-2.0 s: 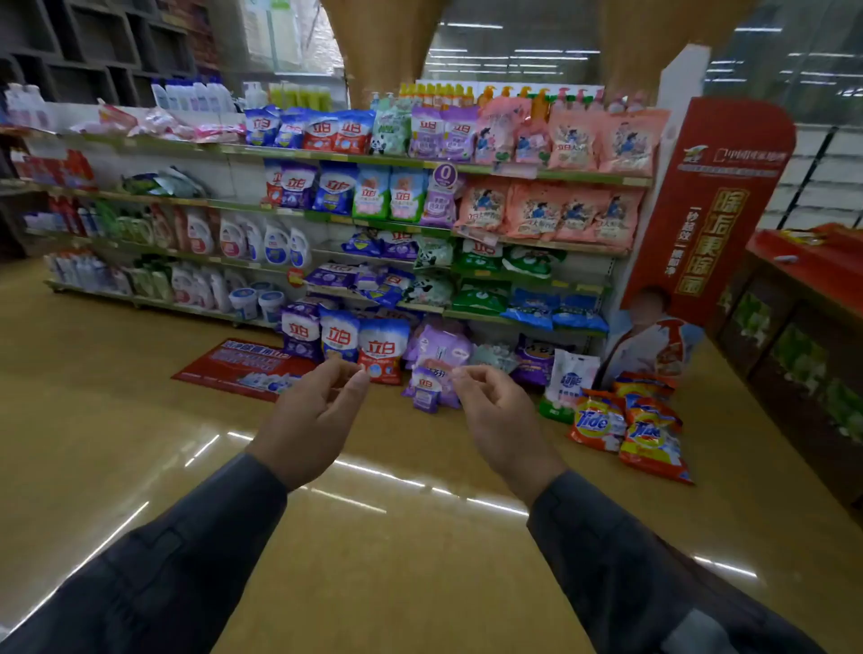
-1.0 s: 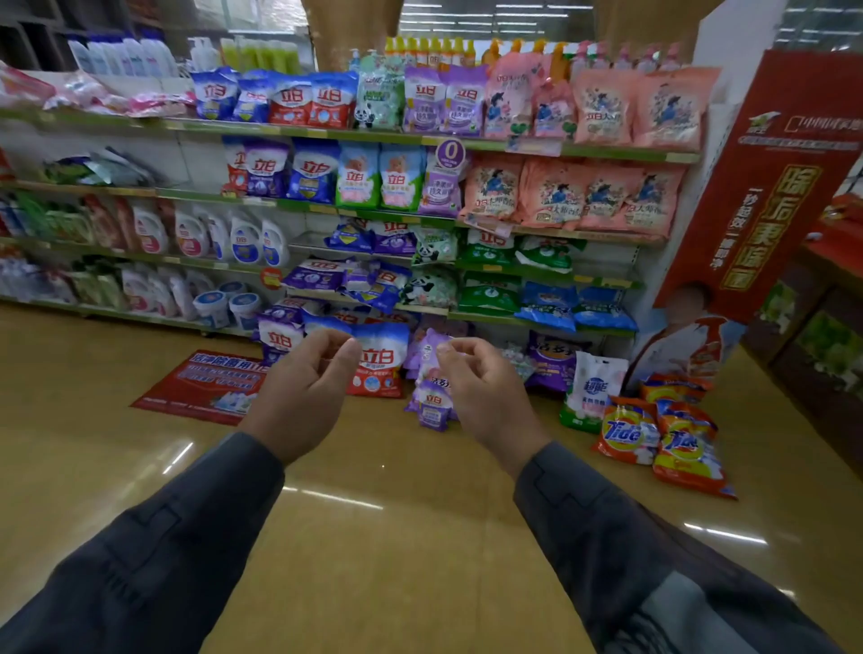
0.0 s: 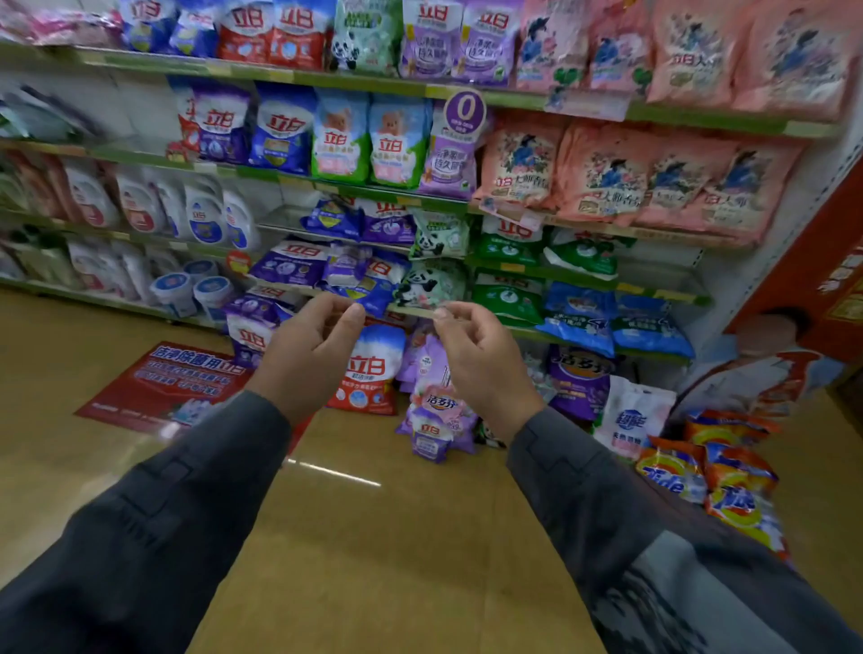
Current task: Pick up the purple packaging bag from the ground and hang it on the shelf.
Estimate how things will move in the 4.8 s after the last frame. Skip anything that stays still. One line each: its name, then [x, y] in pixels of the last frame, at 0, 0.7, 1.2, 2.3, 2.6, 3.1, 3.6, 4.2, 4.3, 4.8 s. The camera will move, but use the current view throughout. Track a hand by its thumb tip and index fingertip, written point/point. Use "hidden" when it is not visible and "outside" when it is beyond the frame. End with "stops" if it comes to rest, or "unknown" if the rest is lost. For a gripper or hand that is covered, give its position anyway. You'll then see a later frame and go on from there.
purple and white detergent pouch: [430, 438] [430, 438] [430, 438] [430, 438] [430, 436] [431, 435] [426, 359] [405, 217] [395, 209] [330, 200]
left hand: [360, 302]/[367, 311] [367, 243]/[371, 250] [392, 257]/[394, 259] [428, 390]/[425, 388] [423, 417]/[425, 405] [417, 407]/[415, 407] [410, 322]/[407, 326] [379, 147]/[373, 152] [367, 137]/[361, 139] [292, 128]/[286, 130]
right hand: [436, 308]/[438, 308] [402, 252]/[407, 255] [414, 264]/[422, 268] [431, 392]/[438, 388] [435, 421]/[443, 415] [449, 419]/[447, 418] [450, 335]/[445, 334] [434, 159]/[431, 161] [425, 150]/[420, 150] [357, 136]/[351, 134]

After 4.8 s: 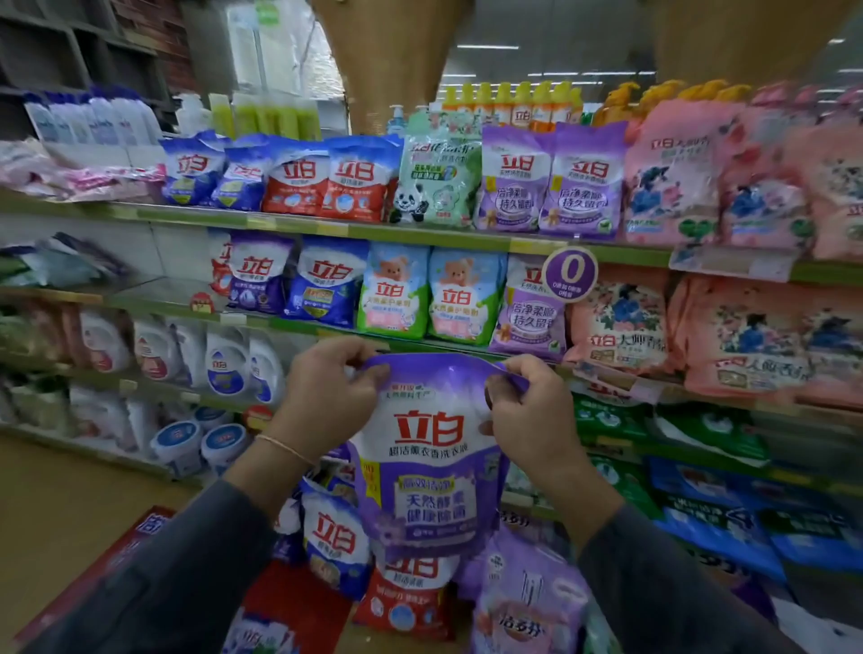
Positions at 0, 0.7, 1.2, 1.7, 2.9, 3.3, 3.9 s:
purple and white detergent pouch: [429, 456] [282, 437] [233, 360] [205, 306] [13, 269] [16, 259] [21, 219]
left hand: [383, 364]/[377, 377] [255, 351]/[246, 363] [215, 315]/[207, 325] [192, 276]/[188, 283] [29, 247]/[22, 252] [25, 245]/[21, 247] [27, 206]/[13, 201]
right hand: [492, 374]/[490, 381] [367, 351]/[359, 359] [299, 314]/[283, 308] [269, 282]/[255, 273] [99, 253]/[82, 246] [85, 246]/[68, 235] [70, 230]/[71, 234]

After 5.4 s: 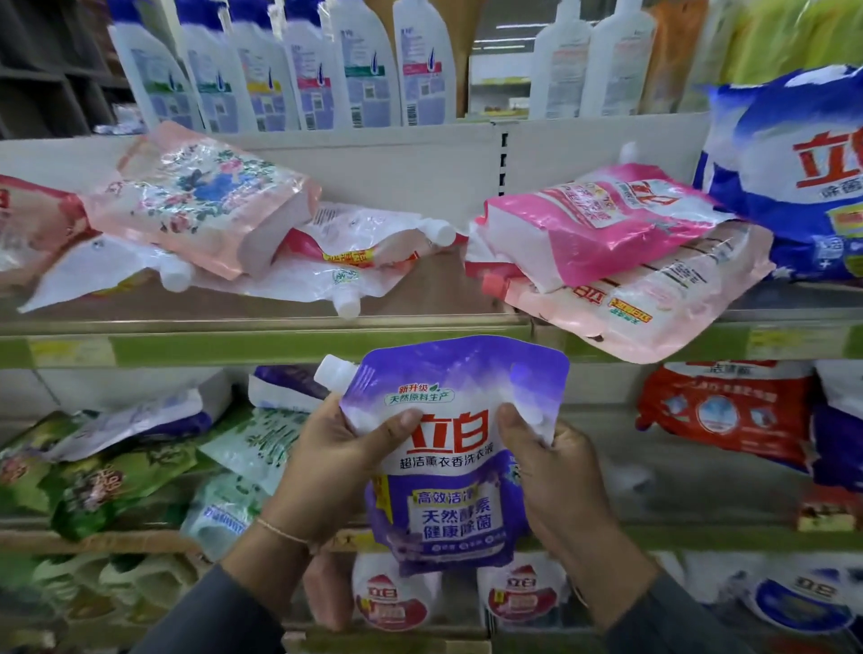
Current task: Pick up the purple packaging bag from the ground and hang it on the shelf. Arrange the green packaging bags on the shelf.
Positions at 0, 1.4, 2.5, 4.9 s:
purple and white detergent pouch: [449, 454] [441, 440] [441, 444] [428, 413]
left hand: [412, 423]/[409, 397] [412, 398]/[413, 378] [417, 399]/[413, 384] [342, 431]/[357, 407]
right hand: [499, 407]/[490, 407] [498, 400]/[489, 396] [458, 463]/[471, 425] [443, 426]/[456, 414]

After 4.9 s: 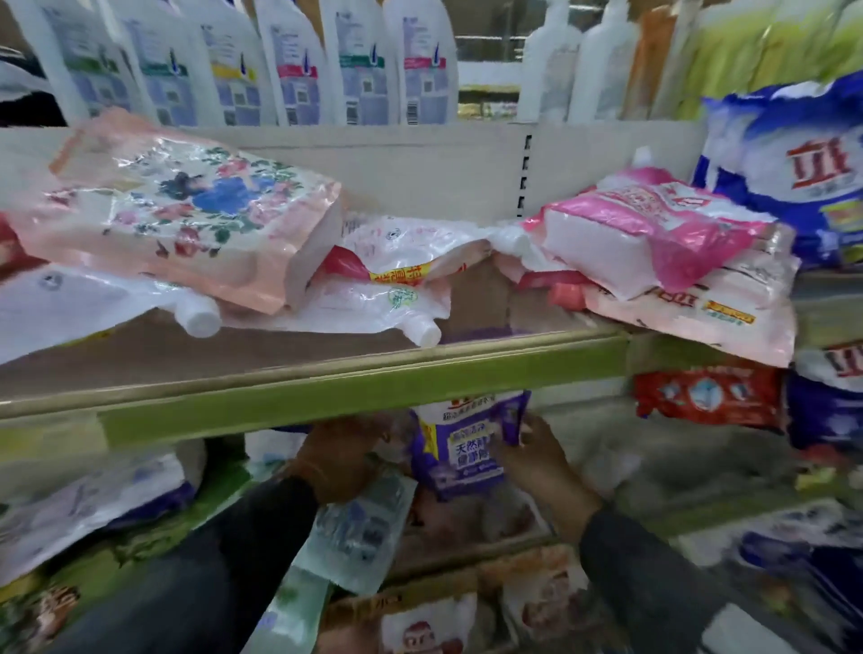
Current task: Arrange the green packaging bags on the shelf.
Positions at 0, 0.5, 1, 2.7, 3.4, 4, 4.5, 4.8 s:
purple and white detergent pouch: [465, 434] [464, 430] [469, 419] [412, 427] stops
purple and white detergent pouch: [290, 448] [311, 440] [336, 430] [582, 443] [500, 454] [483, 438] [488, 439] [471, 439]
green deer-print pouch with pale back: [357, 529] [357, 529] [357, 529] [357, 529] [357, 529] [357, 529] [357, 529] [352, 511]
right hand: [486, 446]/[499, 431] [451, 473]/[465, 444] [408, 455]/[425, 422] [549, 500]/[548, 466] [507, 468]/[505, 443] [484, 444]/[497, 436] [474, 497]/[477, 489] [354, 557]/[363, 509]

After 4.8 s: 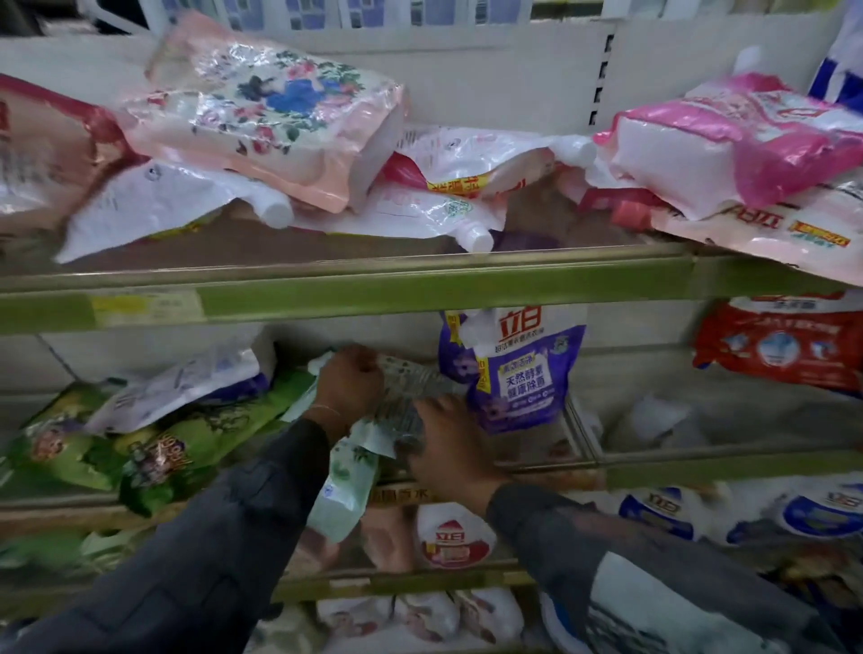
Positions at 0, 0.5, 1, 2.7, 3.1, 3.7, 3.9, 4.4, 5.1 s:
green deer-print pouch with pale back: [402, 398] [354, 404] [364, 386] [387, 384] [336, 385] [343, 392] [347, 396] [344, 379] [343, 385]
pale mint pouch with blue lettering: [344, 485] [344, 485] [323, 455] hidden hidden hidden hidden hidden hidden
left hand: [376, 366]/[375, 367] [307, 366]/[314, 354] [330, 377]/[321, 343] unknown
right hand: [400, 449]/[410, 414] [359, 455]/[372, 399] [419, 335]/[414, 352] [445, 348]/[443, 351] [392, 352]/[407, 347] [405, 349]/[407, 352] [411, 341]/[409, 355] [405, 328]/[402, 348] [379, 410]/[418, 412]

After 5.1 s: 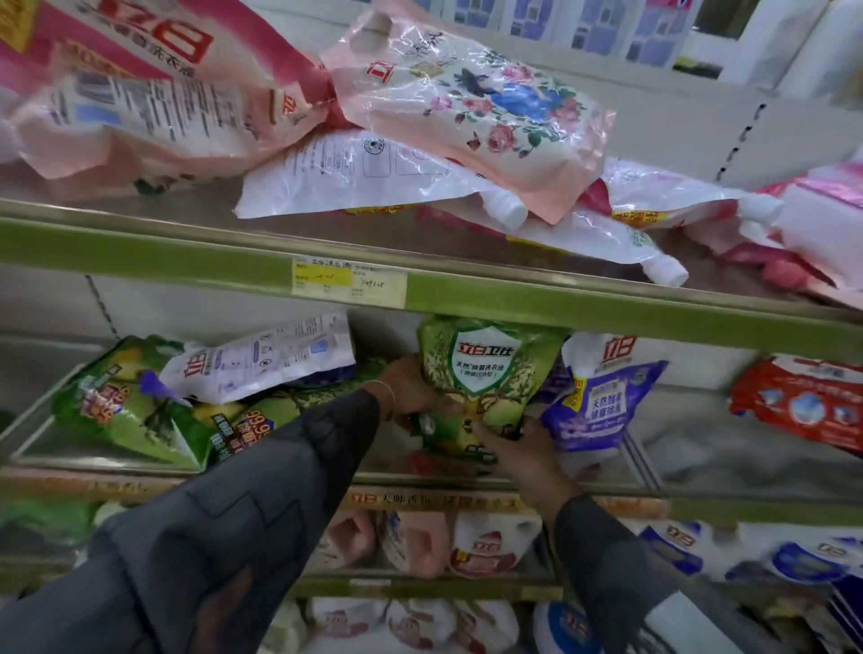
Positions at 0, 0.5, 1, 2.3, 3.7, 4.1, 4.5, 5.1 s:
green deer-print pouch with pale back: [479, 388] [488, 380] [486, 383] [479, 368] stops
purple and white detergent pouch: [259, 361] [259, 361] [259, 361] [222, 346] [449, 470] [581, 450] [649, 415] [667, 412]
left hand: [464, 409]/[457, 375] [467, 385]/[459, 361] [453, 400]/[440, 366] [235, 339]/[223, 355] [431, 426]/[462, 421] [555, 378]/[573, 399] [625, 395]/[630, 378] [634, 355]/[630, 381]
right hand: [472, 416]/[493, 421] [480, 415]/[500, 416] [485, 423]/[497, 440] [281, 377]/[278, 378] [545, 521]/[543, 510] [637, 468]/[639, 450] [674, 419]/[674, 413] [689, 377]/[701, 374]

